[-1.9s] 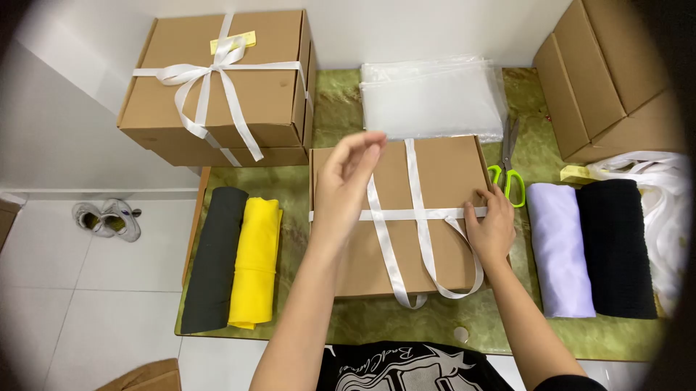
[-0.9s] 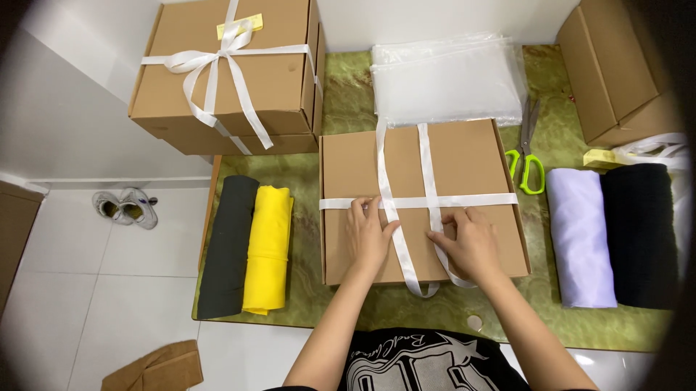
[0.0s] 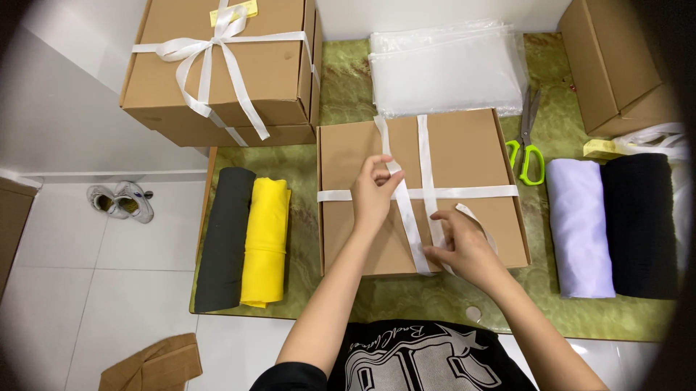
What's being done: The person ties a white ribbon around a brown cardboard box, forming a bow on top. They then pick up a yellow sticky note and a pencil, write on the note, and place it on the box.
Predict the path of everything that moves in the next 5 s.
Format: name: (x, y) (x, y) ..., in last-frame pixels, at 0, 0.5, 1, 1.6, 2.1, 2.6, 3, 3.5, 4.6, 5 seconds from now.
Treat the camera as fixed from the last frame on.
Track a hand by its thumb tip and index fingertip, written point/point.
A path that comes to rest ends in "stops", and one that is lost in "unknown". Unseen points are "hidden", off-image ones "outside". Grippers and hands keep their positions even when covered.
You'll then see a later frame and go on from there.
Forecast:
white ribbon: (416, 194) (426, 207) (416, 206) (420, 207) (416, 202) (421, 191) (423, 191) (422, 201) (419, 198) (437, 195)
left hand: (402, 175)/(390, 160) (434, 223)/(439, 212) (403, 211)/(401, 208) (414, 222)/(407, 212) (391, 197)/(391, 190) (395, 202)/(395, 187) (399, 193)/(398, 190) (402, 192)/(400, 191) (408, 165)/(404, 161) (327, 195)/(302, 189)
right hand: (426, 252)/(434, 220) (426, 162)/(414, 159) (416, 244)/(403, 245) (422, 244)/(413, 233) (413, 243)/(408, 231) (416, 238)/(409, 228) (416, 239)/(410, 228) (413, 222)/(410, 208) (427, 151)/(442, 125) (523, 227)/(516, 228)

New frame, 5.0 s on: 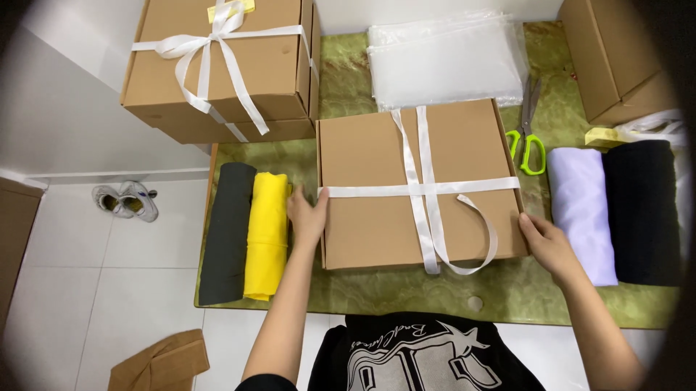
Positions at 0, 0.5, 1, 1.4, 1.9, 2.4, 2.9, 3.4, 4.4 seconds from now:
brown cardboard box: (420, 186) (429, 178) (434, 177) (434, 172) (435, 169) (426, 180) (415, 183) stops
white ribbon: (422, 189) (422, 189) (422, 189) (432, 169) (434, 159) (426, 181) (407, 188) (416, 181) (422, 188)
left hand: (325, 189)/(300, 183) (336, 208)/(332, 206) (341, 195)/(332, 199) (338, 194)/(329, 198) (334, 185)/(327, 193) (331, 190)/(326, 195) (373, 202)/(369, 196) (408, 214)/(400, 215) (413, 189)/(408, 204)
right hand: (522, 216)/(515, 218) (556, 218)/(533, 217) (503, 246)/(463, 233) (452, 242)/(452, 235) (427, 231)/(430, 217) (410, 282)/(400, 277) (394, 191)/(409, 209) (428, 249)/(448, 226) (429, 288)/(440, 291)

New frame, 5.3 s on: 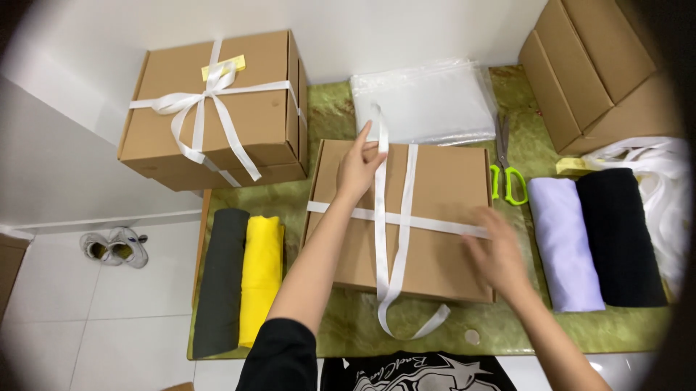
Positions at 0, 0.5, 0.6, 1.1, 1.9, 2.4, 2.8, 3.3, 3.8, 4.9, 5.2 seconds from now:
left hand: (384, 157)/(369, 122) (330, 212)/(315, 221) (325, 225)/(310, 226) (330, 232)/(313, 231) (359, 239)/(344, 228) (398, 259)/(391, 258) (401, 253)/(382, 237) (402, 244)/(394, 253) (402, 242)/(396, 249) (399, 233)/(395, 232) (395, 212)/(392, 209)
right hand: (461, 236)/(472, 211) (491, 219)/(491, 237) (489, 217)/(490, 238) (492, 197)/(493, 219) (446, 171)/(443, 144) (402, 154)/(394, 138) (397, 144)/(391, 141) (399, 142)/(393, 140) (404, 141)/(395, 141) (399, 124)/(400, 117) (394, 142)/(395, 151)

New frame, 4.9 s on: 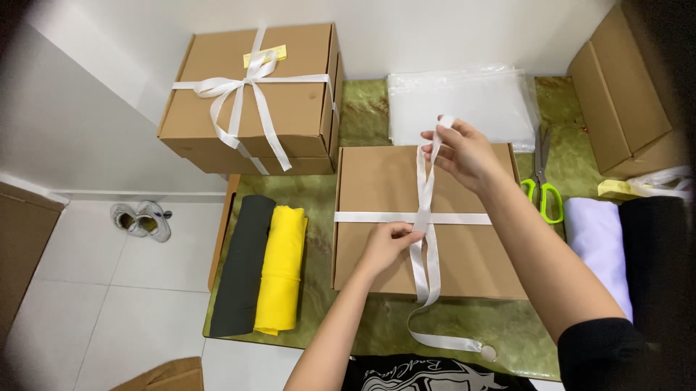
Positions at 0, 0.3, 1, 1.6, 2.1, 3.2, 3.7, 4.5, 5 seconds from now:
left hand: (424, 237)/(420, 235) (424, 215)/(420, 211) (412, 180)/(401, 167) (395, 216)/(394, 213) (397, 213)/(399, 211) (413, 220)/(395, 201) (413, 212)/(409, 203) (427, 205)/(421, 210) (436, 258)/(425, 251)
right hand: (438, 126)/(438, 119) (430, 144)/(428, 153) (423, 162)/(414, 161) (436, 250)/(424, 261) (419, 254)/(411, 262) (418, 238)/(409, 237) (412, 229)/(404, 227) (427, 127)/(424, 128) (407, 119)/(402, 122)

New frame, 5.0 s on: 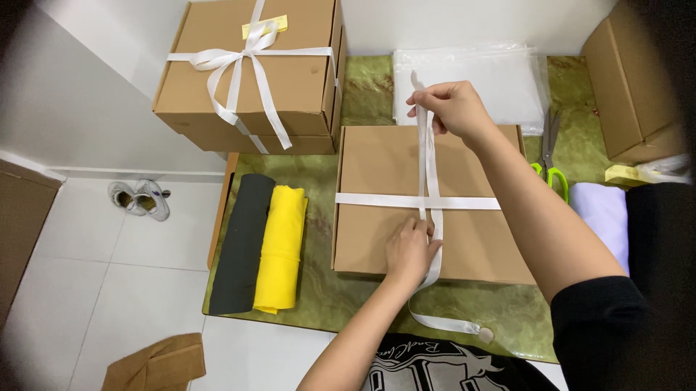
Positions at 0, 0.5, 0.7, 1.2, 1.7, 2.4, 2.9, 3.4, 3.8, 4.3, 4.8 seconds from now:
left hand: (439, 244)/(428, 237) (426, 230)/(414, 221) (425, 227)/(414, 223) (406, 219)/(406, 215) (399, 194)/(397, 190) (416, 163)/(411, 166) (425, 161)/(425, 160) (451, 224)/(435, 220) (441, 228)/(433, 226) (437, 247)/(431, 240) (437, 252)/(432, 249)
right hand: (416, 99)/(410, 103) (416, 109)/(414, 113) (417, 105)/(413, 107) (422, 139)/(423, 139) (416, 237)/(420, 234) (423, 230)/(426, 236) (435, 191)/(441, 184) (419, 170)/(422, 171) (422, 157)/(426, 160) (421, 149)/(424, 150) (416, 155)/(422, 152)

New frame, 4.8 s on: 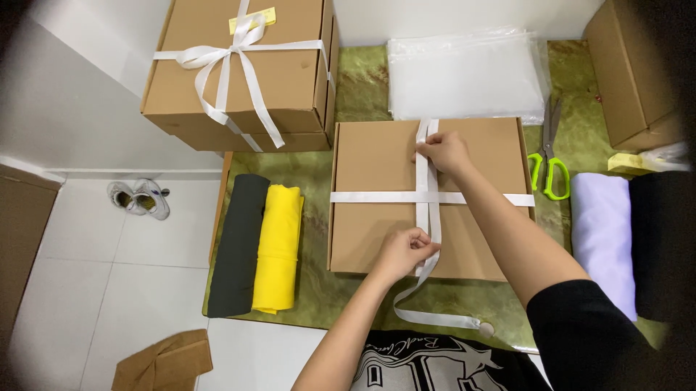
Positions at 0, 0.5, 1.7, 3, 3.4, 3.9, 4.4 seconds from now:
brown cardboard box: (432, 199) (432, 199) (432, 199) (432, 199) (432, 199) (436, 249) (450, 245)
white ribbon: (427, 197) (431, 202) (435, 210) (432, 207) (434, 212) (434, 265) (448, 251)
left hand: (437, 249)/(432, 246) (412, 229)/(412, 229) (404, 224)/(428, 210) (396, 213)/(409, 195) (399, 200)/(398, 206) (398, 247)/(389, 253) (426, 192)/(420, 224)
right hand: (414, 148)/(421, 145) (464, 129)/(464, 129) (462, 186)/(465, 200) (458, 203)/(453, 215) (457, 216)/(462, 235) (453, 266)/(463, 286) (487, 219)/(486, 249)

